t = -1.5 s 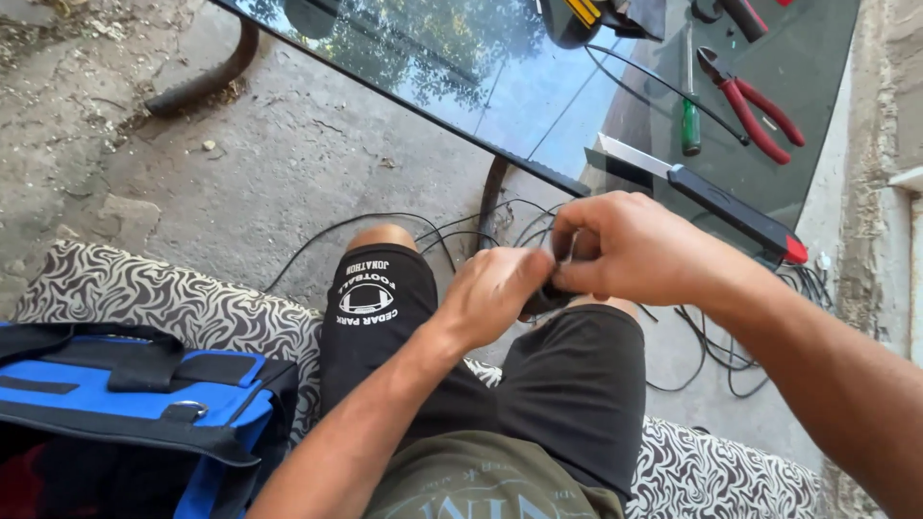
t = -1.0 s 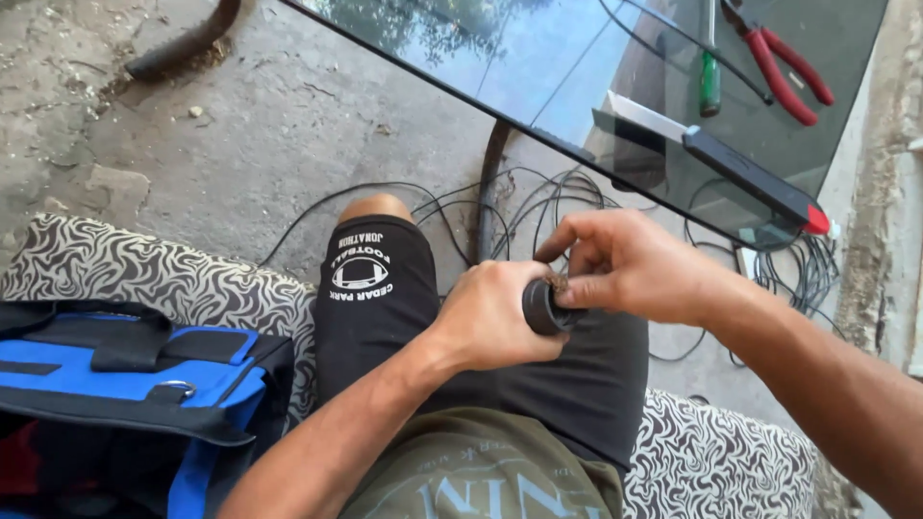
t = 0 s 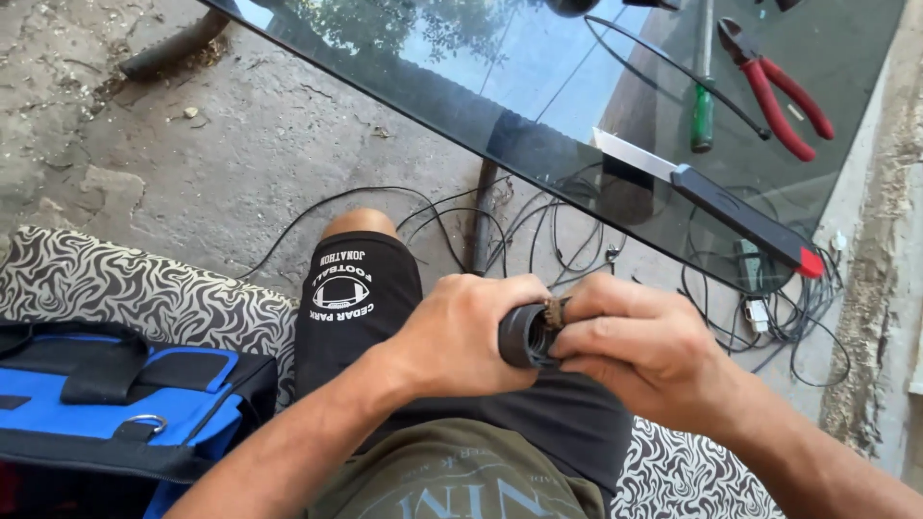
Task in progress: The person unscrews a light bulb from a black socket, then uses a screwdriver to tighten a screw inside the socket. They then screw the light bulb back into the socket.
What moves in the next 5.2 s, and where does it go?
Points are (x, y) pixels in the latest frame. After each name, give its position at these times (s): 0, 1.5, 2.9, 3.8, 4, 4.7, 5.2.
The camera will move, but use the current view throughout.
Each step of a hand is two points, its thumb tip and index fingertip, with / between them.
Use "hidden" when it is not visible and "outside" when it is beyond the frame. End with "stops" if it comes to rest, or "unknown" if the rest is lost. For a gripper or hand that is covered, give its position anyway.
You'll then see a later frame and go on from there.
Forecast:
black lamp socket: (525, 334) (483, 155) (475, 133) (495, 164) (503, 162) (496, 145) (493, 144)
clear tester screwdriver with red cap: hidden outside outside outside outside (585, 76) (693, 229)
small brown clump of debris: (554, 311) (487, 159) (506, 164) (530, 183) (531, 179) hidden hidden
left hand: (540, 363)/(539, 315) (496, 160)/(492, 125) (497, 163)/(488, 93) (500, 167)/(513, 132) (501, 166)/(520, 137) (496, 157)/(510, 120) (503, 162)/(507, 121)
right hand: (569, 358)/(557, 348) (772, 52)/(772, 47) outside outside (663, 47)/outside (545, 137)/(539, 123) (637, 249)/(609, 230)

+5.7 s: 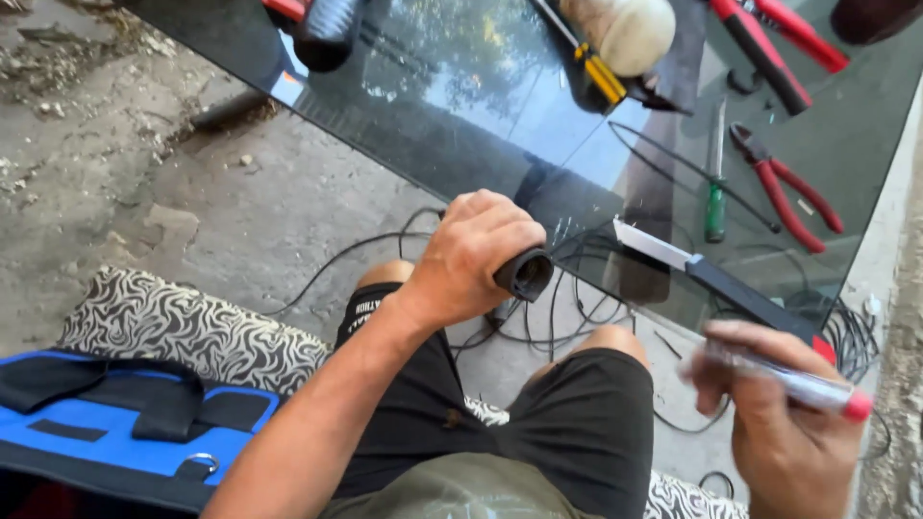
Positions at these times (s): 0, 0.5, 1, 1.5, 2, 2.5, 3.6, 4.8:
black lamp socket: (524, 272) (515, 257) (507, 199) (507, 207) (511, 210) (511, 210) (517, 208) (511, 213)
clear tester screwdriver with red cap: (786, 381) (657, 325) (597, 237) (565, 241) (566, 241) (551, 247) (556, 255) (568, 258)
left hand: (527, 245)/(534, 245) (495, 221)/(512, 223) (531, 242)/(517, 169) (523, 247)/(522, 178) (529, 244)/(517, 185) (529, 246)/(516, 184) (542, 238)/(521, 184) (537, 260)/(516, 186)
right hand: (740, 355)/(717, 326) (658, 347)/(646, 305) (623, 265)/(597, 233) (587, 252)/(562, 240) (586, 254)/(556, 235) (570, 261)/(542, 240) (588, 282)/(535, 241) (600, 278)/(563, 251)

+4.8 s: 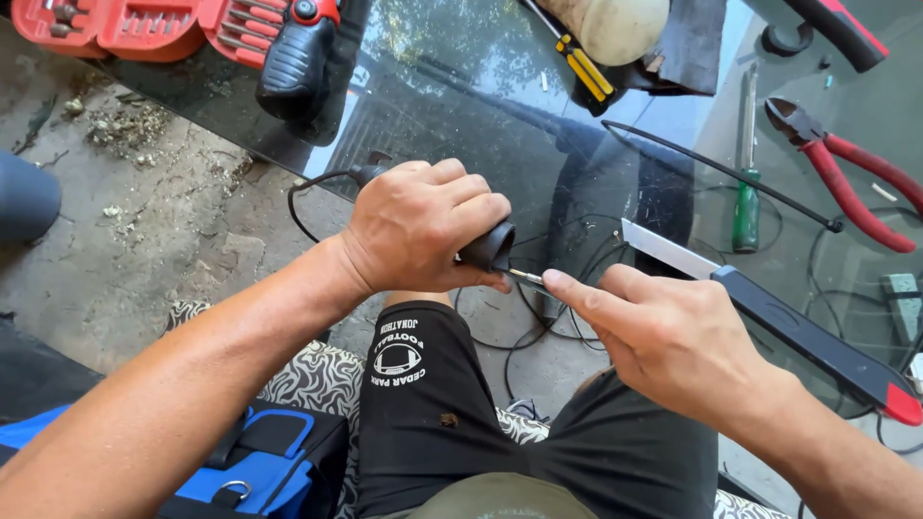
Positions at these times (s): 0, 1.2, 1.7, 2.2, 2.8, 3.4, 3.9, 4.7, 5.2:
clear tester screwdriver with red cap: (557, 284) (549, 280) (533, 277) (538, 275) (531, 285) (549, 285) (544, 284) (567, 278) (583, 274)
left hand: (519, 291)/(490, 213) (525, 292)/(495, 217) (522, 291)/(495, 215) (523, 291)/(495, 216) (520, 288)/(493, 218) (521, 280)/(493, 214) (518, 295)/(494, 213) (520, 284)/(492, 210) (507, 260)/(484, 212)
right hand: (597, 304)/(550, 278) (583, 301)/(538, 268) (566, 295)/(523, 266) (568, 281)/(518, 265) (547, 311)/(508, 271) (586, 315)/(537, 269) (565, 292)/(521, 270) (542, 309)/(505, 265) (664, 332)/(584, 272)

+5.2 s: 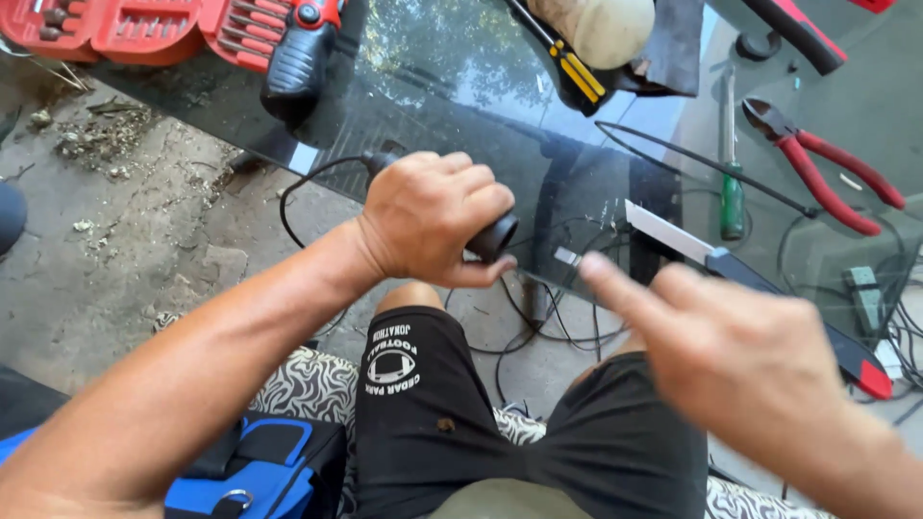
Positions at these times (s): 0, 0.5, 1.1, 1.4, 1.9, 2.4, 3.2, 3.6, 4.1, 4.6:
black lamp socket: (490, 235) (489, 223) (489, 222) (490, 223) (489, 217) (490, 216) (490, 215) (496, 197) (497, 208) (479, 216)
clear tester screwdriver with red cap: (588, 265) (555, 253) (548, 247) (546, 251) (529, 250) (543, 239) (579, 243) (577, 272) (577, 255) (560, 257)
left hand: (514, 255)/(491, 209) (502, 262)/(487, 201) (505, 257)/(488, 203) (503, 253)/(488, 201) (502, 243)/(484, 198) (500, 248)/(482, 198) (497, 249)/(482, 197) (517, 275)/(519, 179) (497, 235)/(511, 184) (485, 249)/(494, 197)
right hand: (667, 317)/(590, 263) (602, 276)/(548, 245) (593, 279)/(539, 239) (586, 279)/(536, 241) (562, 286)/(520, 229) (583, 283)/(536, 229) (604, 277)/(574, 232) (596, 303)/(582, 252) (602, 281)/(574, 239) (590, 283)/(562, 232)

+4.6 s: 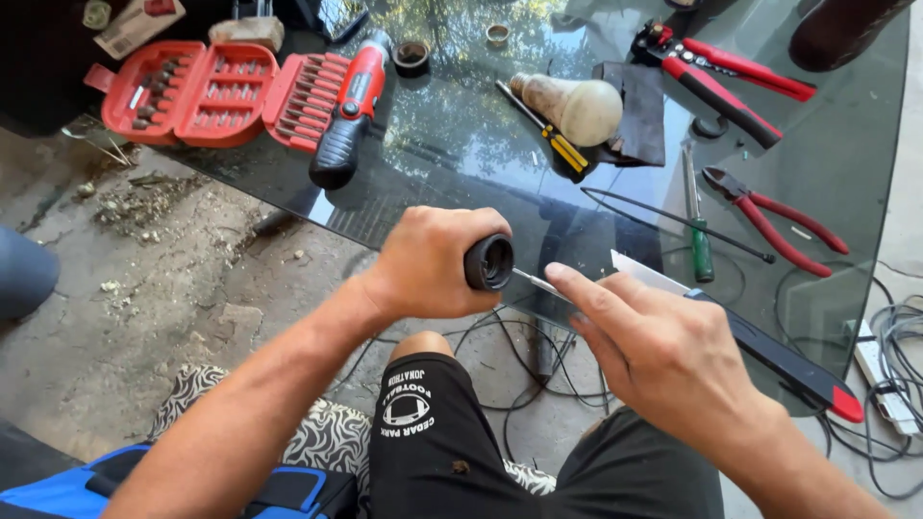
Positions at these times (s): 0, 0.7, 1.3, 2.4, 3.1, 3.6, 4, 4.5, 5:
black lamp socket: (487, 262) (482, 257) (479, 260) (481, 261) (481, 254) (420, 346) (405, 376) (447, 367) (455, 249)
clear tester screwdriver with red cap: (557, 293) (537, 273) (530, 275) (535, 282) (529, 278) (544, 341) (471, 367) (511, 369) (542, 270)
left hand: (493, 290)/(500, 247) (497, 312)/(485, 235) (491, 315)/(477, 239) (492, 317)/(479, 240) (497, 311)/(481, 235) (457, 416)/(451, 309) (367, 450)/(430, 316) (486, 420)/(455, 353) (473, 295)/(465, 224)
right hand: (583, 314)/(557, 271) (550, 288)/(527, 266) (554, 295)/(522, 269) (559, 301)/(529, 273) (542, 299)/(525, 269) (516, 357)/(531, 357) (435, 392)/(431, 339) (499, 375)/(484, 358) (554, 289)/(531, 264)

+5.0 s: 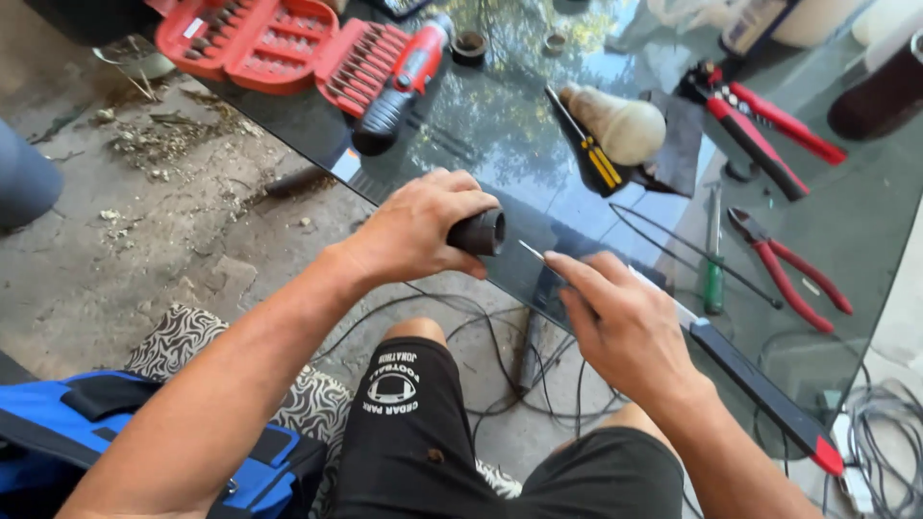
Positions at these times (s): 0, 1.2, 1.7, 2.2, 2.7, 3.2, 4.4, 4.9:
black lamp socket: (477, 232) (475, 259) stops
clear tester screwdriver with red cap: (560, 267) (529, 273) (529, 276) (525, 278) (537, 279) (532, 279) (527, 282) (524, 281)
left hand: (485, 280)/(492, 210) (483, 300)/(481, 241) (480, 301)/(481, 242) (480, 301)/(482, 242) (482, 301)/(480, 242) (483, 302)/(480, 243) (499, 303)/(476, 240) (496, 303)/(476, 243)
right hand: (568, 287)/(550, 259) (547, 292)/(523, 269) (551, 299)/(525, 273) (563, 315)/(526, 272) (558, 299)/(530, 271) (554, 296)/(524, 271) (559, 312)/(519, 274) (562, 313)/(516, 275)

